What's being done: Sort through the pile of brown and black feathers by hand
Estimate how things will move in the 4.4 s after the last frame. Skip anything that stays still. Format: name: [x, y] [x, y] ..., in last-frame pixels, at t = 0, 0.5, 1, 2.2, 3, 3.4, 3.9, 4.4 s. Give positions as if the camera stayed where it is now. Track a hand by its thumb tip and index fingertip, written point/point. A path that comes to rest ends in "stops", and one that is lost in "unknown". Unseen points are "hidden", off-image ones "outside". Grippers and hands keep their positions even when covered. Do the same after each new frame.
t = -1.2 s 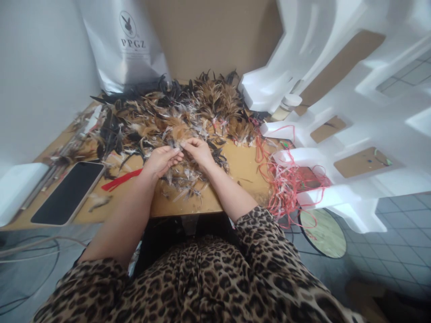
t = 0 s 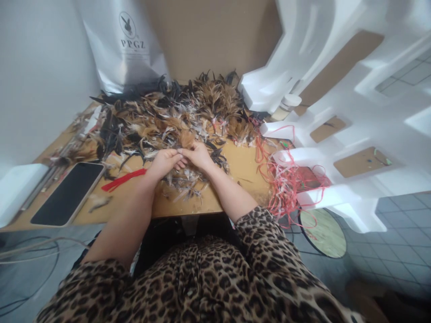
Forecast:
bunch of brown feathers: [185, 140] [186, 141] [184, 140] [171, 133] [154, 130] [156, 131] [177, 135] [180, 139]
left hand: [186, 157]/[186, 161] [185, 157]/[186, 161] [184, 158]/[184, 160] [175, 150]/[177, 149] [165, 142]/[166, 143] [166, 143]/[168, 142] [180, 153]/[180, 156] [182, 156]/[181, 160]
right hand: [178, 150]/[184, 153] [179, 150]/[184, 153] [178, 150]/[183, 153] [175, 155]/[175, 147] [175, 181]/[169, 181] [172, 162]/[173, 164] [184, 154]/[185, 157] [184, 151]/[184, 154]

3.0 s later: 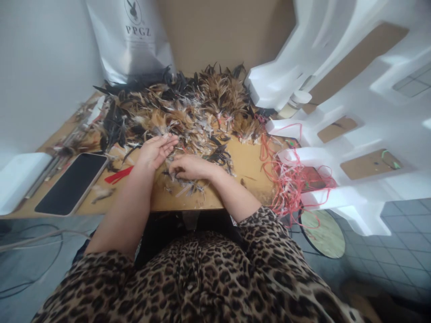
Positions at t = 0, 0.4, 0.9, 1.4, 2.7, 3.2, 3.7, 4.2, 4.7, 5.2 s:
bunch of brown feathers: [159, 123] [161, 123] [182, 129] [185, 133] [174, 126] [159, 123] [177, 128] [180, 130] [174, 125] [178, 127]
left hand: [169, 136]/[171, 136] [170, 137]/[172, 136] [184, 147]/[184, 150] [187, 151]/[185, 155] [179, 141]/[179, 142] [170, 135]/[171, 137] [184, 144]/[185, 146] [185, 147]/[185, 150] [181, 142]/[180, 143] [184, 145]/[183, 145]
right hand: [178, 175]/[172, 176] [176, 157]/[177, 158] [188, 148]/[189, 151] [188, 146]/[188, 148] [190, 141]/[192, 135] [194, 134]/[197, 135] [187, 138]/[190, 140] [187, 139]/[189, 141] [191, 136]/[193, 137] [185, 142]/[186, 143]

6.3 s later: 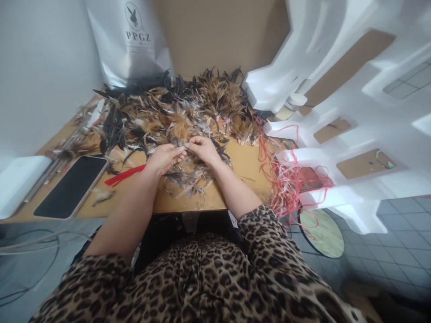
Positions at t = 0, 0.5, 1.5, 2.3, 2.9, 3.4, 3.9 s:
bunch of brown feathers: [180, 132] [172, 127] [176, 128] [178, 128] [179, 130] [174, 128] [171, 128]
left hand: [186, 148]/[184, 151] [178, 141]/[180, 143] [182, 144]/[183, 145] [183, 145]/[181, 148] [185, 147]/[185, 148] [181, 144]/[182, 146] [178, 142]/[179, 144]
right hand: [185, 144]/[188, 146] [204, 151]/[202, 152] [194, 138]/[195, 140] [184, 145]/[188, 147] [185, 143]/[189, 146] [193, 144]/[192, 145] [203, 157]/[198, 157]

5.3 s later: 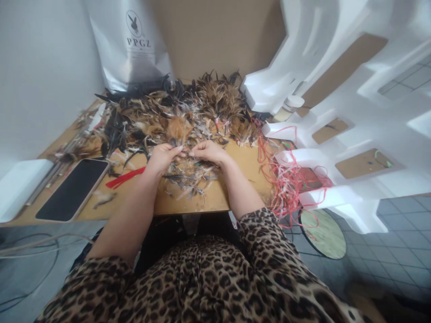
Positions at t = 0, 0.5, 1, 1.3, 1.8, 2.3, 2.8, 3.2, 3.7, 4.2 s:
right hand: [189, 154]/[192, 156] [186, 143]/[188, 147] [184, 145]/[184, 146] [196, 143]/[196, 145] [199, 153]/[199, 154] [189, 145]/[192, 147] [186, 148]/[190, 148] [185, 146]/[190, 148] [185, 146]/[187, 145] [184, 149]/[185, 150]

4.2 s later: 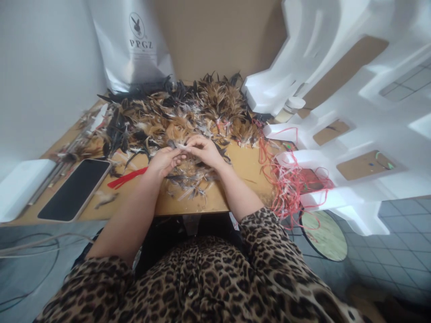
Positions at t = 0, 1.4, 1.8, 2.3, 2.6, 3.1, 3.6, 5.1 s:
left hand: [185, 150]/[183, 150] [185, 148]/[183, 152] [183, 146]/[182, 151] [186, 149]/[184, 152] [187, 150]/[186, 153] [192, 152]/[189, 155] [191, 152]/[190, 157] [187, 149]/[188, 151]
right hand: [186, 150]/[187, 151] [205, 144]/[205, 146] [202, 155]/[203, 156] [191, 147]/[193, 147] [187, 148]/[189, 148] [188, 146]/[194, 150] [188, 146]/[193, 149] [190, 143]/[193, 145]

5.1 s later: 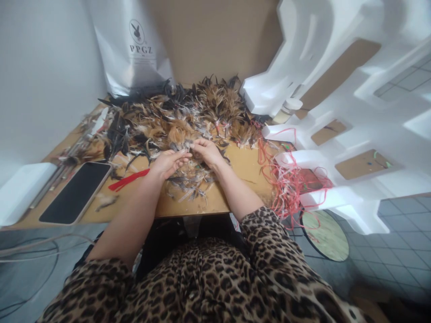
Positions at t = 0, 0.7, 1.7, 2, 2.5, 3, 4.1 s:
bunch of brown feathers: [179, 136] [185, 137] [181, 133] [143, 124] [103, 120] [105, 134] [158, 118]
left hand: [187, 151]/[188, 153] [191, 154]/[189, 158] [187, 151]/[185, 156] [165, 137]/[164, 138] [131, 131]/[134, 132] [124, 139]/[125, 140] [170, 132]/[172, 133]
right hand: [190, 145]/[193, 146] [186, 151]/[189, 155] [184, 147]/[184, 147] [181, 154]/[180, 153] [160, 173]/[159, 176] [160, 165]/[160, 167] [195, 171]/[195, 170]

